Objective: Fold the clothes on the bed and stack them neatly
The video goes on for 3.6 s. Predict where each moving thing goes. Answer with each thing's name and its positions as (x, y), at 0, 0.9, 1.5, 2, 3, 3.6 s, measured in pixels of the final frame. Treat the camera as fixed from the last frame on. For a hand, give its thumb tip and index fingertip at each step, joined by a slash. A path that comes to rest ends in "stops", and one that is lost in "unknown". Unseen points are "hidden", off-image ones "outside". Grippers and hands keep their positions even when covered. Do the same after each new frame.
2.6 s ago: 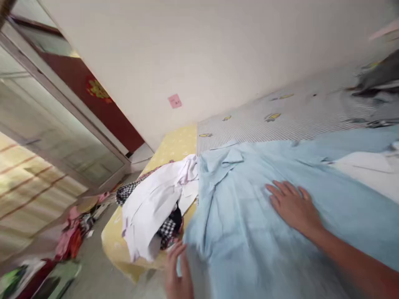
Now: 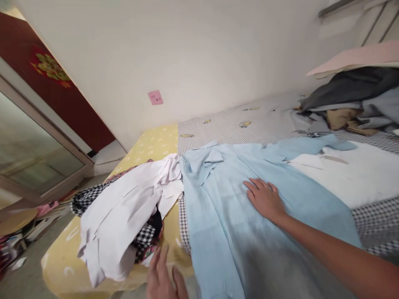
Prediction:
light blue shirt: (249, 212) (243, 191) (235, 191) (236, 193) (239, 198) (239, 197)
left hand: (176, 255)/(169, 234) (195, 197)/(193, 187) stops
right hand: (250, 190)/(244, 183) (223, 167)/(214, 167) (252, 138)/(251, 140) unknown

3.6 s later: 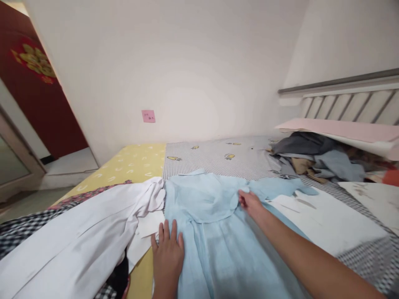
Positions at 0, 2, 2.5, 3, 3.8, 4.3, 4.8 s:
light blue shirt: (224, 237) (229, 230) (218, 230) (214, 231) (229, 268) (222, 276) (218, 273)
right hand: (233, 188)/(234, 188) (290, 175)/(293, 176) (217, 140)/(217, 129) (159, 221)/(151, 211) (322, 287)/(306, 279) outside outside/(289, 292)

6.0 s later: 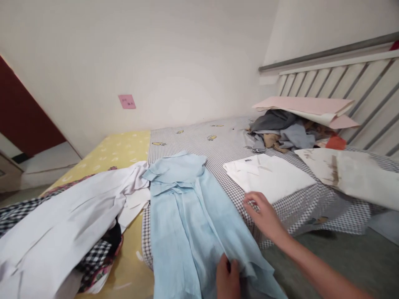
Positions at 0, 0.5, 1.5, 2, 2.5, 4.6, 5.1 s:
light blue shirt: (196, 220) (185, 206) (179, 196) (182, 200) (186, 205) (202, 236) (202, 236)
left hand: (238, 257)/(237, 255) (197, 235)/(199, 240) (114, 165)/(111, 174) unknown
right hand: (246, 202)/(244, 202) (198, 190)/(196, 182) (198, 186)/(197, 179) stops

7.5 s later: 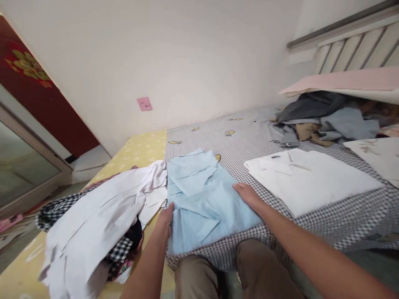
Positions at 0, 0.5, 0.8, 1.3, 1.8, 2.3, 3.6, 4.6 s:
right hand: (232, 184)/(233, 191) (229, 185)/(229, 192) (232, 187)/(231, 192) (231, 189)/(230, 183) (243, 171)/(238, 168) (211, 202)/(208, 194) stops

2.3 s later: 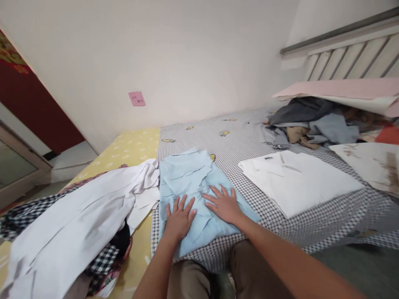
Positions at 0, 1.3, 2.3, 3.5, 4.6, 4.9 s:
left hand: (193, 210)/(194, 199) (169, 221)/(174, 204) (176, 234)/(186, 235) (207, 214)/(205, 201) stops

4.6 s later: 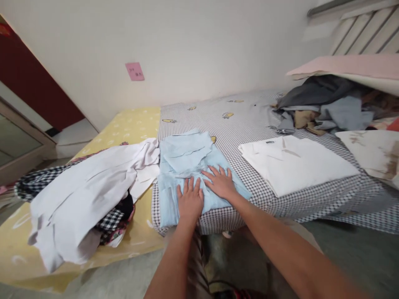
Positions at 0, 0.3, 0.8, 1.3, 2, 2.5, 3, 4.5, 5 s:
left hand: (200, 190)/(200, 178) (199, 189)/(199, 178) (198, 188)/(199, 178) (193, 182)/(193, 172) (149, 212)/(151, 194) (171, 217)/(178, 198) (162, 221)/(169, 194) unknown
right hand: (204, 180)/(202, 171) (203, 180)/(202, 171) (205, 176)/(201, 167) (204, 181)/(201, 173) (242, 201)/(232, 182) (245, 202)/(230, 187) (246, 192)/(230, 185) (218, 140)/(216, 145) (219, 142)/(219, 135)

